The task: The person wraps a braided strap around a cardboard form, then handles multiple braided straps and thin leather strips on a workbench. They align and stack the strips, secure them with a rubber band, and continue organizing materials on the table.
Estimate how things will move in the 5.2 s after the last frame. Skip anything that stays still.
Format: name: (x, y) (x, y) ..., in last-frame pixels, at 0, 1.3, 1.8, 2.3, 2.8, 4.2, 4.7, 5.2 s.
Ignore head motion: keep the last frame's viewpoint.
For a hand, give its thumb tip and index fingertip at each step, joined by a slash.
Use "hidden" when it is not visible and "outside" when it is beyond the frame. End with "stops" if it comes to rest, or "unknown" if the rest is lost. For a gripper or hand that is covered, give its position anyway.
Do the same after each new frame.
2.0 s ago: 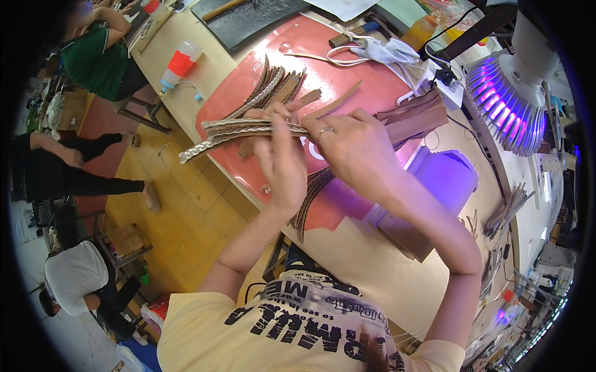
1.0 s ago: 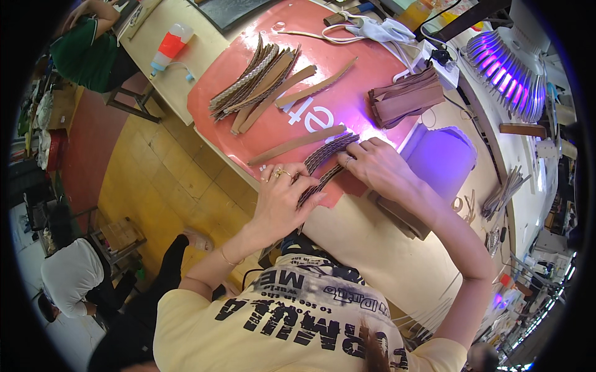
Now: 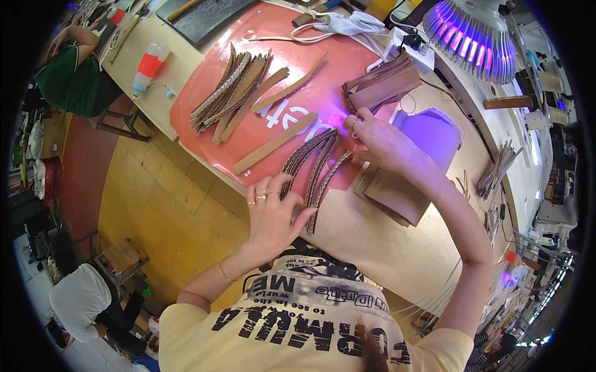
large bundle of braided straps: (303, 156) (307, 171) (307, 176) (301, 177) (303, 176) (304, 175) (301, 182) (300, 181)
braided strap with tan backing: (276, 143) (291, 144) hidden hidden hidden hidden hidden hidden
braided strap with tan backing: (293, 87) (293, 87) (293, 87) (299, 81) (307, 106) hidden hidden hidden
left hand: (308, 207)/(296, 196) (284, 154)/(275, 149) (309, 170)/(306, 161) (295, 94)/(289, 86) (294, 117)/(291, 111) (330, 188)/(317, 164) (245, 107)/(239, 99) (253, 88)/(221, 65)
right hand: (361, 155)/(352, 128) (343, 141)/(333, 132) (337, 139)/(319, 128) (338, 143)/(326, 139) (339, 144)/(333, 139) (337, 161)/(319, 141) (336, 153)/(323, 141) (337, 155)/(322, 141)

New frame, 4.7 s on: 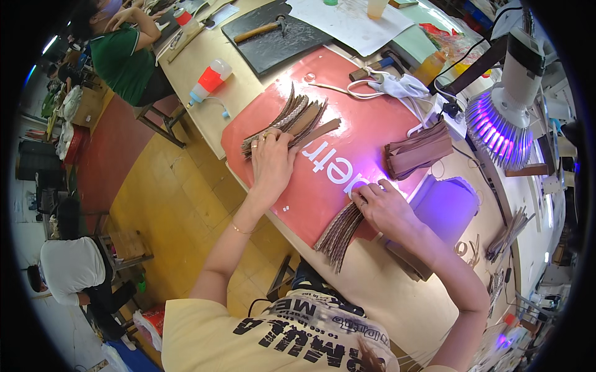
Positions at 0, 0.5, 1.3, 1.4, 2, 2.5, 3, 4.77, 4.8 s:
loose pile of braided straps: (289, 125) (290, 124) (296, 152) (297, 152) (298, 148) (302, 143) (303, 140) (297, 144) (297, 144)
left hand: (295, 146)/(290, 138) (305, 130)/(279, 101) (279, 205)/(296, 188) (298, 186)/(305, 164) (308, 172)/(303, 167) (324, 156)/(319, 143) (317, 153)/(313, 145) (328, 189)/(325, 185) (329, 190)/(325, 185)

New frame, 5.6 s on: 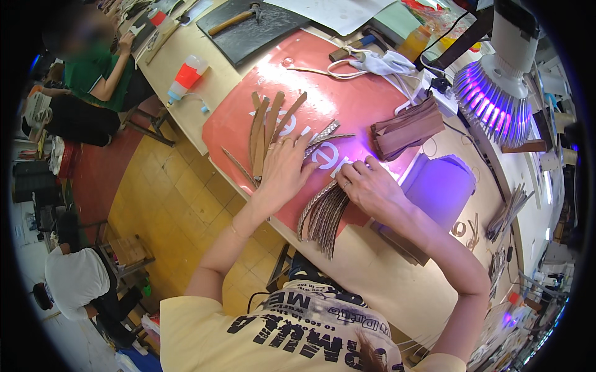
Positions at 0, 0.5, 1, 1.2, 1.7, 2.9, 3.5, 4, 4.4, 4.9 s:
braided strap with tan backing: (244, 172) (244, 172) (244, 172) (244, 172) (244, 172) (244, 172) (244, 172) (246, 180) (246, 188) hidden
left hand: (313, 158)/(311, 147) (287, 137)/(284, 128) (293, 137)/(294, 129) (309, 177)/(310, 167) (322, 190)/(318, 182) (317, 184)/(316, 173) (314, 199)/(318, 190) (246, 165)/(231, 162) (252, 175)/(236, 169) (299, 123)/(290, 111)

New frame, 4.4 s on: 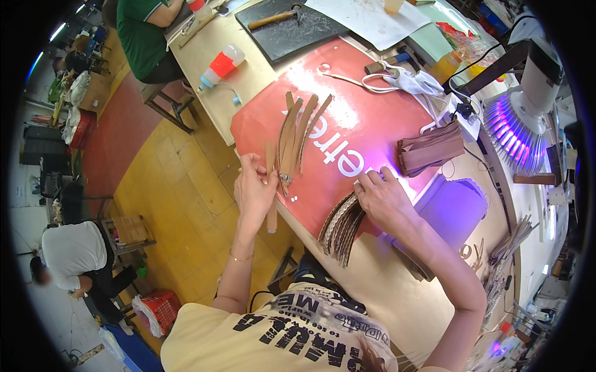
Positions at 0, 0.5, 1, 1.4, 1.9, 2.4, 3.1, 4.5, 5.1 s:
large bundle of braided straps: (343, 223) (343, 220) (322, 185) (316, 171) (330, 176) (328, 176) (326, 176) (342, 176) (340, 180)
loose pile of braided straps: (294, 135) (301, 127) (309, 115) (299, 120) (299, 120) (306, 128) (319, 140) hidden hidden
left hand: (274, 173)/(260, 164) (329, 128)/(322, 116) (303, 131)/(299, 124) (317, 140)/(318, 126) (319, 150)/(321, 142) (303, 140)/(293, 127) (319, 153)/(319, 144) (353, 186)/(330, 138) (332, 168)/(330, 143)
right hand: (368, 198)/(365, 191) (367, 197)/(364, 194) (341, 167)/(336, 165) (329, 146)/(328, 142) (353, 155)/(352, 155) (350, 154)/(346, 150) (355, 164)/(342, 143) (370, 177)/(356, 148) (366, 186)/(355, 170)

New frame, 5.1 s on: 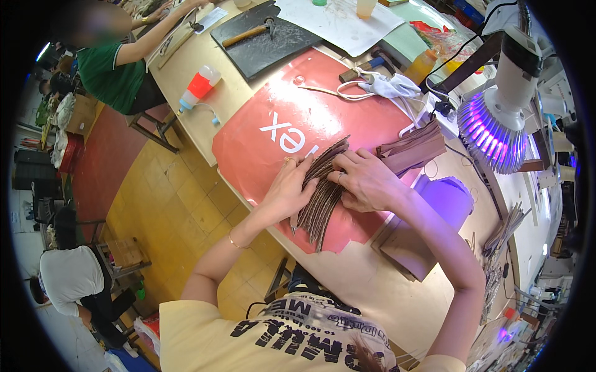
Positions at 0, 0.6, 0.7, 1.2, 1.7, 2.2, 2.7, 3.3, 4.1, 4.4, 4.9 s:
large bundle of braided straps: (322, 191) (321, 193) (321, 196) (324, 199) (324, 203) (326, 207) (334, 217) (334, 212) stops
left hand: (314, 180)/(310, 155) (313, 183)/(310, 155) (313, 183)/(310, 155) (316, 191)/(316, 160) (313, 186)/(313, 162) (319, 189)/(318, 158) (313, 189)/(314, 162) (325, 199)/(320, 188) (318, 190)/(313, 184) (310, 185)/(308, 178) (319, 191)/(313, 181)
right hand: (349, 195)/(336, 180) (338, 185)/(332, 179) (337, 186)/(336, 182) (340, 184)/(328, 173) (345, 192)/(327, 173) (347, 190)/(336, 180) (351, 191)/(338, 183) (362, 196)/(347, 185) (354, 189)/(337, 178) stops

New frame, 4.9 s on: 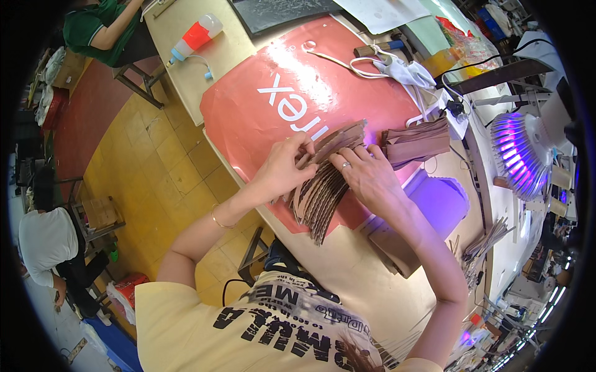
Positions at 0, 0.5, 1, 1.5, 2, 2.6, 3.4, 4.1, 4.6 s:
large bundle of braided straps: (322, 192) (322, 192) (321, 194) (340, 186) (344, 179) (333, 156) (368, 197) (341, 213) (326, 230)
small bunch of tan-backed straps: (321, 147) (312, 130) (310, 126) (306, 130) stops
left hand: (313, 167)/(308, 155) (304, 150)/(302, 139) (303, 138)/(306, 111) (342, 202)/(326, 153) (337, 197)/(329, 156) (327, 180)/(307, 126) (357, 237)/(340, 172) (347, 232)/(357, 200) (331, 232)/(344, 213)
right hand: (350, 173)/(336, 157) (353, 175)/(336, 156) (352, 170)/(333, 152) (355, 182)/(339, 153) (352, 194)/(343, 156) (355, 171)/(405, 123) (360, 187)/(368, 169) (326, 199)/(334, 181) (330, 210)/(354, 170)

